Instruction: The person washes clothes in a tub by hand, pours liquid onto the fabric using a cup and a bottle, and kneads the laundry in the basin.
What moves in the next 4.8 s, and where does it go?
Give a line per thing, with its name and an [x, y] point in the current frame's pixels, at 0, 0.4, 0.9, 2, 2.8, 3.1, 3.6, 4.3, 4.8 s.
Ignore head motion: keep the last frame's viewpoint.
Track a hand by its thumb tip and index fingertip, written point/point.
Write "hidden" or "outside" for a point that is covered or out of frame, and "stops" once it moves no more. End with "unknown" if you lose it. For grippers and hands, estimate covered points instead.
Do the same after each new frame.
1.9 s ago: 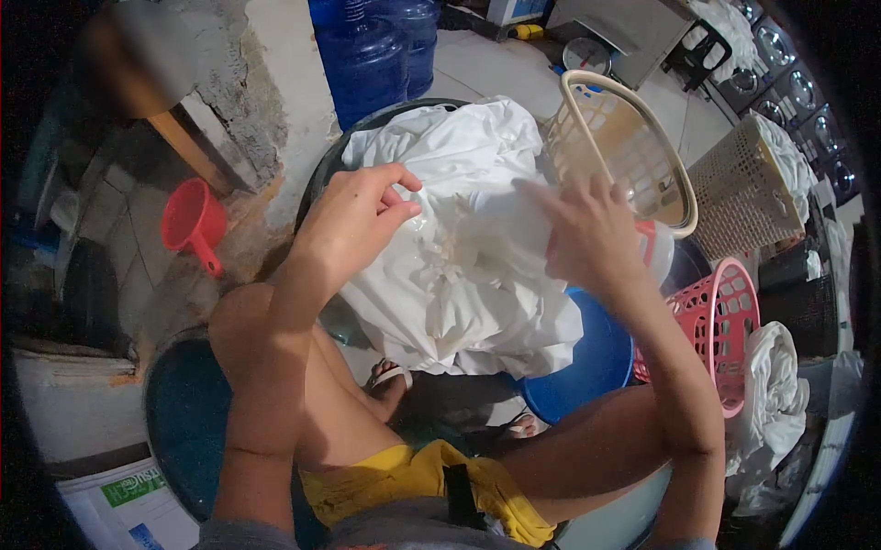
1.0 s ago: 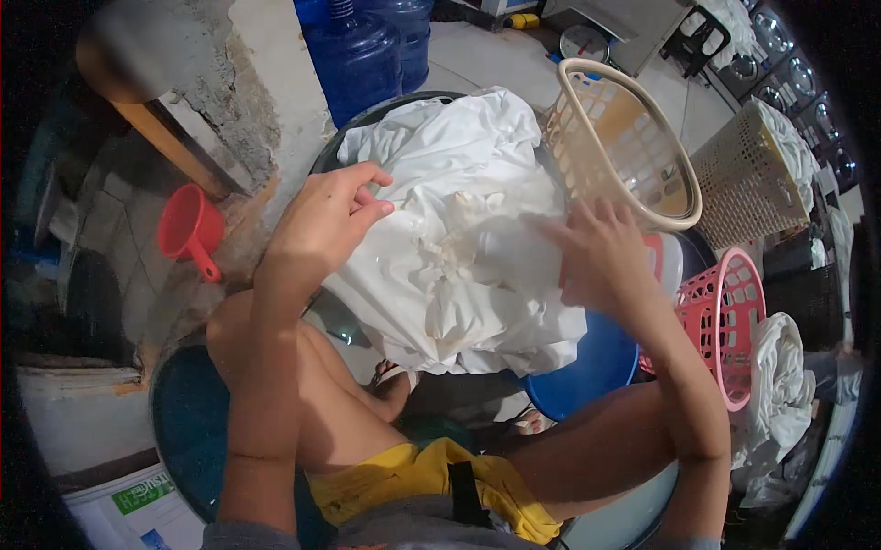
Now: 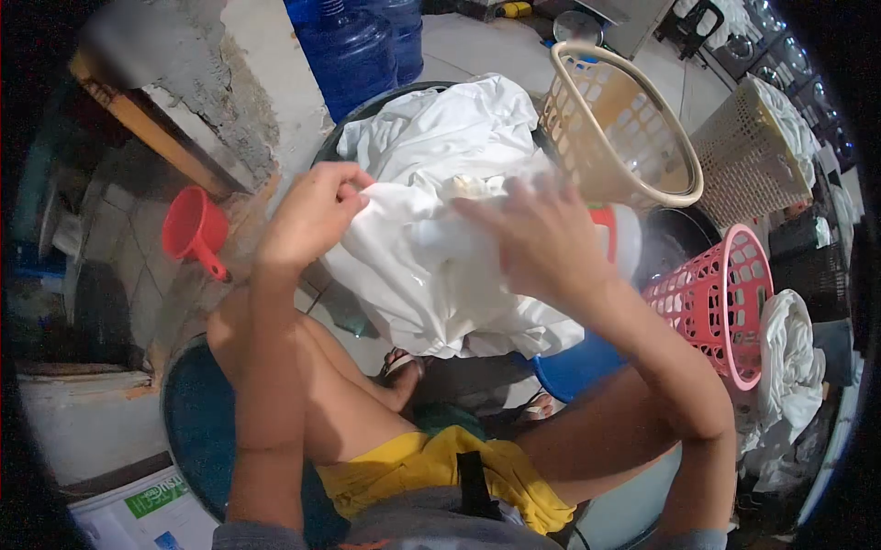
white plastic bottle with red label: [530, 239] [583, 297] [604, 309] [595, 281] [602, 274] [573, 281] [575, 275] [585, 277] [568, 247]
large white sheet: [447, 220] [450, 220] [462, 215] [452, 214] [463, 210] [460, 211] [457, 215] [468, 211] [473, 213]
left hand: [362, 200]/[366, 187] [419, 258]/[416, 238] [459, 271]/[456, 263] [424, 272]/[425, 258] [426, 309]/[424, 301] [449, 348]/[442, 344] [373, 245]/[359, 212] [368, 235]/[357, 219] [381, 224]/[373, 217]
right hand: [515, 250]/[468, 203] [577, 316]/[532, 263] [601, 343]/[562, 273] [591, 297]/[548, 243] [595, 308]/[565, 233] [560, 305]/[520, 245] [565, 303]/[526, 240] [578, 303]/[538, 246] [554, 270]/[517, 211]

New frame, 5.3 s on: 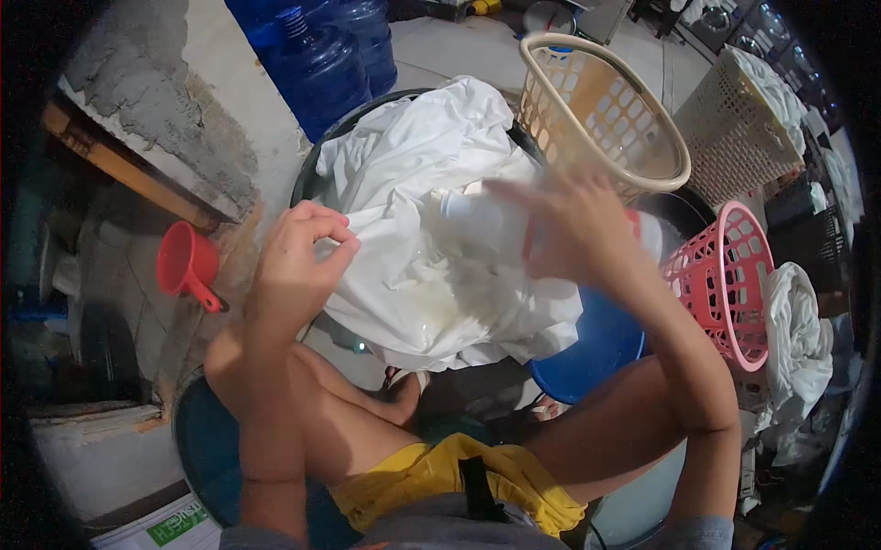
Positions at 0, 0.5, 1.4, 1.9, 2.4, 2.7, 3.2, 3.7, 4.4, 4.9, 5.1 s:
white plastic bottle with red label: [551, 231] [540, 206] [583, 300] [601, 265] [530, 280] [597, 284] [598, 299] [567, 268] [547, 273] [554, 258] [551, 277]
large white sheet: [438, 230] [444, 231] [435, 223] [445, 232] [441, 228] [435, 229] [463, 226] [446, 222] [435, 225] [445, 224] [447, 225]
left hand: [350, 244]/[342, 241] [361, 240]/[355, 240] [439, 342]/[433, 330] [366, 252]/[358, 250] [394, 281]/[391, 272] [421, 300]/[424, 288] [420, 292]/[417, 266] [423, 384]/[419, 381] [313, 257]/[300, 250] [323, 253]/[314, 248] [346, 248]/[341, 243]
right hand: [534, 259]/[497, 186] [525, 214]/[478, 169] [579, 325]/[533, 276] [596, 297]/[546, 220] [517, 309]/[468, 251] [604, 312]/[553, 256] [599, 333]/[556, 271] [567, 303]/[517, 234] [539, 311]/[489, 260] [543, 292]/[505, 222] [540, 307]/[499, 242]

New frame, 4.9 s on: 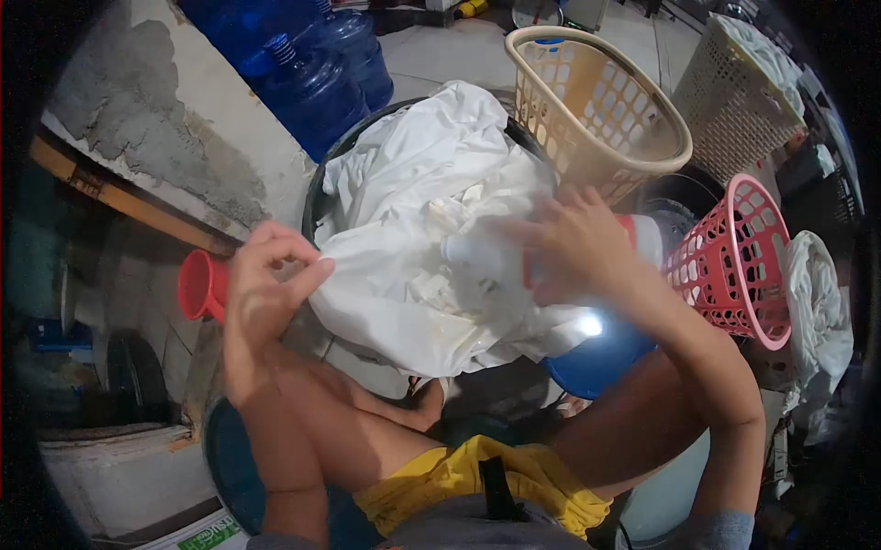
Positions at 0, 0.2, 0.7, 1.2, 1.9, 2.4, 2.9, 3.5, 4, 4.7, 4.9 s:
white plastic bottle with red label: [551, 253] [551, 272] [628, 195] [761, 199] [837, 264] [799, 417] hidden hidden hidden hidden hidden
large white sheet: [438, 231] [437, 232] [472, 243] [491, 237] [474, 224] [520, 241] [517, 250] [470, 232] [443, 221] [435, 209] [435, 214]
left hand: [324, 269]/[315, 265] [343, 263]/[339, 259] [436, 137]/[433, 133] [429, 323]/[466, 203] [484, 260]/[518, 236] [490, 301]/[529, 263] [435, 286]/[457, 239] [440, 303]/[490, 239] [411, 226]/[434, 193] [430, 262]/[454, 218] [429, 264]/[454, 224]
right hand: [543, 288]/[497, 223] [544, 304]/[495, 243] [617, 224]/[606, 112] [763, 222]/[778, 134] unknown

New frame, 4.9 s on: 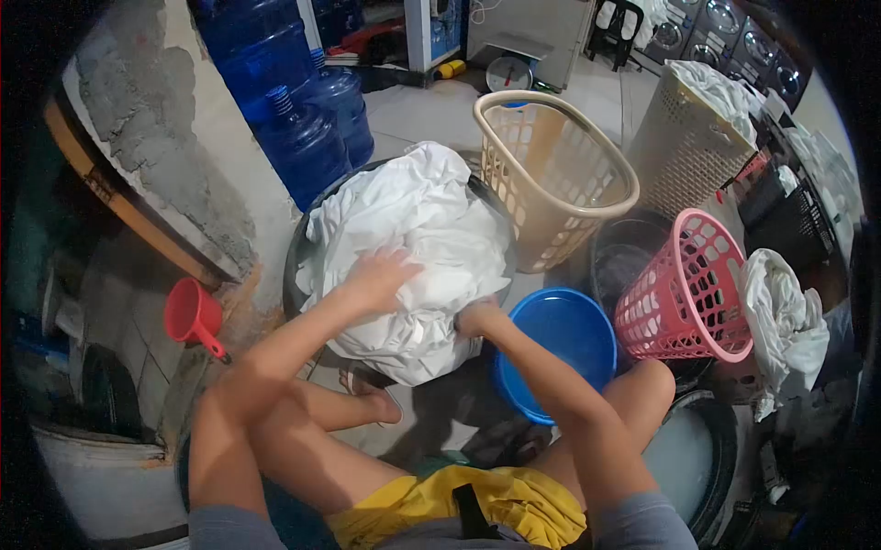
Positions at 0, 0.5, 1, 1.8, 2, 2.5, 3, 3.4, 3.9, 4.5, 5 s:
large white sheet: [405, 261] [403, 258] [402, 245] [399, 242] [400, 244] [401, 247] [405, 249] [413, 250] [405, 242] stops
left hand: [399, 302]/[421, 268] [425, 344]/[419, 339] [431, 313]/[426, 300] [438, 302]/[440, 286] [437, 304]/[439, 289] [416, 340]/[424, 331] [410, 298]/[417, 271] [385, 223]/[389, 215] [439, 318]/[445, 286] [425, 318]/[439, 302] [434, 325]/[449, 315]
right hand: [458, 324]/[458, 311] [461, 292]/[442, 277] [455, 303]/[442, 294] [456, 311]/[453, 306] [454, 307]/[450, 304] [452, 302]/[448, 301] [512, 248]/[512, 242] [485, 232]/[492, 223] [470, 295]/[458, 291] [458, 301]/[459, 299] [480, 252]/[485, 241]

